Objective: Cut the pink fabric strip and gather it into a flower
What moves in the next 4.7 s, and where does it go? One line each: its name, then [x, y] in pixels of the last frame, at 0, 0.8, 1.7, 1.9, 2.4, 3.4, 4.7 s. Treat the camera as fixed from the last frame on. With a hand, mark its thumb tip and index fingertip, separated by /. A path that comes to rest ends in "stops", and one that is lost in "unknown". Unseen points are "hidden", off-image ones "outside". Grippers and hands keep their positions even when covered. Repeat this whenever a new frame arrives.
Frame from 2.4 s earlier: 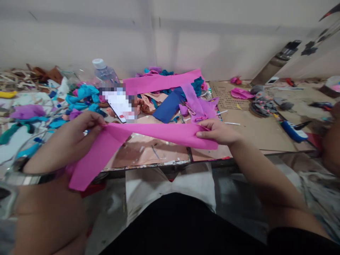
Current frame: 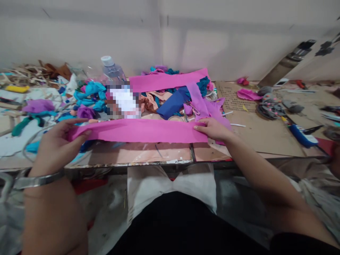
long pink fabric strip: [139, 130] [141, 132] [126, 128] [125, 127] stops
right hand: [193, 128]/[194, 130] [183, 125]/[182, 126] [178, 131]/[176, 131] [177, 130]/[176, 131] [179, 121]/[177, 124] [180, 127]/[181, 129] [183, 129]/[179, 130]

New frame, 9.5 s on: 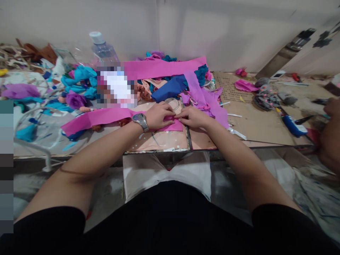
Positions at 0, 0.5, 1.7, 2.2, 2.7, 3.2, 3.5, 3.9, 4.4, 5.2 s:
left hand: [175, 122]/[176, 117] [175, 122]/[175, 117] [169, 117]/[175, 109] [174, 112]/[171, 116] [175, 114]/[170, 117] [170, 115]/[172, 115] [169, 115]/[172, 115] [171, 112]/[171, 116] [168, 110]/[170, 108] [173, 112]/[171, 113]
right hand: [179, 120]/[174, 119] [179, 117]/[175, 117] [175, 113]/[178, 116] [174, 115]/[176, 117] [174, 118]/[177, 120] [174, 117]/[176, 119] [174, 117]/[177, 119] [174, 117]/[176, 118] [175, 112]/[177, 116] [175, 113]/[177, 116]

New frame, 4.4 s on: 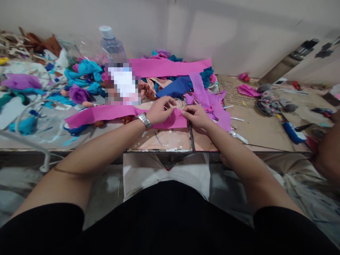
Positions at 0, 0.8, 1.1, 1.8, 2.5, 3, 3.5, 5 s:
left hand: [172, 109]/[174, 108] [177, 112]/[175, 113] [176, 112]/[174, 114] [177, 113]/[175, 114] [177, 113]/[176, 114] [177, 113]/[176, 114] [172, 105]/[170, 108] [178, 108]/[173, 115]

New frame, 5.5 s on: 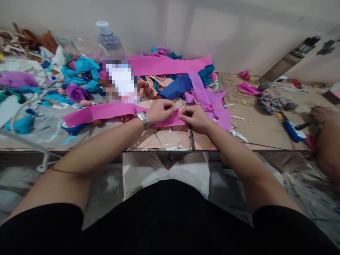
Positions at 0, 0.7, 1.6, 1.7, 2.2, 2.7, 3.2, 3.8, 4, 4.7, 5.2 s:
right hand: [178, 117]/[183, 119] [184, 107]/[184, 117] [179, 116]/[180, 118] [179, 116]/[180, 118] [179, 113]/[181, 112] [180, 112]/[178, 110] [182, 110]/[177, 108] [181, 112]/[176, 108] [181, 112]/[176, 109] [181, 112]/[178, 113] [178, 116]/[181, 120]

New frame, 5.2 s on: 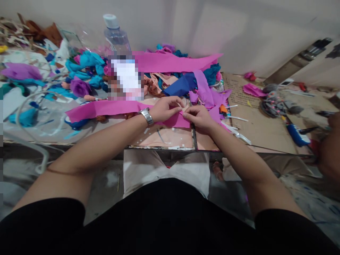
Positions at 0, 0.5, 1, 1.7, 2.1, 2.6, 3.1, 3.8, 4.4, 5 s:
left hand: [183, 110]/[183, 108] [182, 106]/[181, 105] [182, 106]/[181, 105] [183, 106]/[182, 107] [182, 107]/[178, 109] [180, 103]/[178, 105] [181, 105]/[178, 107] [181, 107]/[179, 108] stops
right hand: [182, 115]/[184, 119] [182, 115]/[185, 119] [182, 115]/[185, 119] [181, 116]/[185, 120] [182, 114]/[185, 119] [184, 110]/[185, 115] [183, 111]/[183, 115] [182, 114]/[183, 112] stops

